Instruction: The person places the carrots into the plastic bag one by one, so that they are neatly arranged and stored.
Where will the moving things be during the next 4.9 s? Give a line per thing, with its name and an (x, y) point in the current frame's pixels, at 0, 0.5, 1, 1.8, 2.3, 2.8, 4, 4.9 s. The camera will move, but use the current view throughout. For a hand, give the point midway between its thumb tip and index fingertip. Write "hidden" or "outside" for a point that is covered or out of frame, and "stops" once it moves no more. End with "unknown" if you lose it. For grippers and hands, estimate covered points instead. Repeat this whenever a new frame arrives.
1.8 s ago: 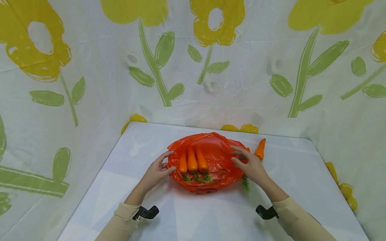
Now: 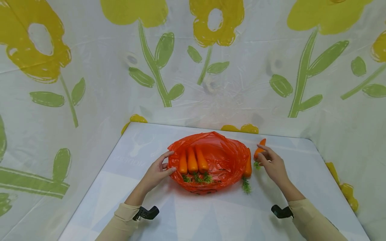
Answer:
orange carrot with green leaves: (260, 150) (260, 150) (258, 149) (257, 149) (263, 158) (263, 163) stops
right hand: (257, 150) (260, 149) (259, 150) (257, 153) (262, 164) stops

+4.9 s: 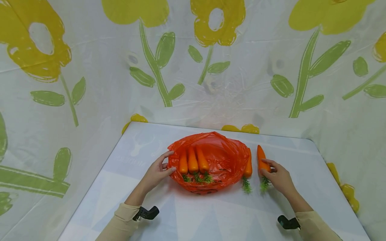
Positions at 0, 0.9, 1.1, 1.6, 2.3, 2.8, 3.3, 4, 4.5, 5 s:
orange carrot with green leaves: (262, 161) (260, 156) (258, 155) (257, 154) (254, 151) (249, 150) (242, 152) (231, 155) (224, 155) (218, 155)
right hand: (261, 166) (259, 161) (258, 161) (257, 158) (253, 157) (250, 158) (243, 161) (232, 163) (225, 164) (218, 162)

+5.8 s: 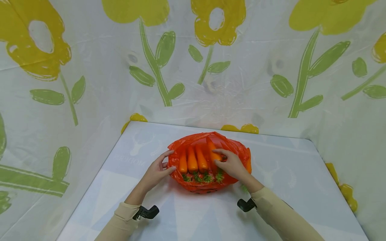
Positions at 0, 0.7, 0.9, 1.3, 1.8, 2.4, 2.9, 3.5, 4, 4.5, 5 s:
right hand: (212, 156) (209, 157) (208, 160) (208, 163) (208, 163) (210, 163) (213, 163) (222, 161) (233, 157) (242, 154) (251, 154)

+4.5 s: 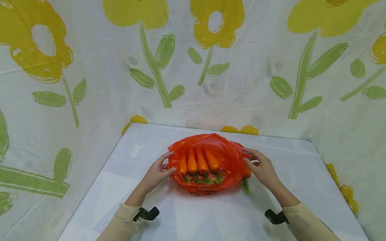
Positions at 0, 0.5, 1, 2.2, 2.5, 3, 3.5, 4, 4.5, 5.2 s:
orange carrot with green leaves: (247, 169) (247, 169) (247, 169) (253, 165) (261, 167) (261, 166) (261, 165) (263, 162) (261, 157) (259, 152)
right hand: (242, 155) (250, 155) (250, 164) (250, 169) (258, 171) (257, 171) (258, 170) (260, 167) (258, 163) (256, 158)

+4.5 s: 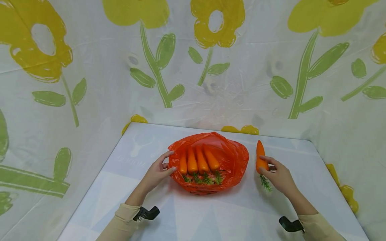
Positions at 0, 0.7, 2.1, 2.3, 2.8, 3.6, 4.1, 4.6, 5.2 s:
orange carrot with green leaves: (261, 157) (258, 152) (232, 155) (228, 156) (223, 156) (220, 158) stops
right hand: (258, 163) (256, 158) (231, 164) (228, 165) (221, 163) (218, 162) (218, 165) (218, 165) (221, 164)

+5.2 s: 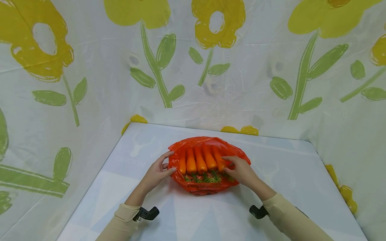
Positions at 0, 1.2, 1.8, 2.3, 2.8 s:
right hand: (221, 165) (233, 166) (234, 170) stops

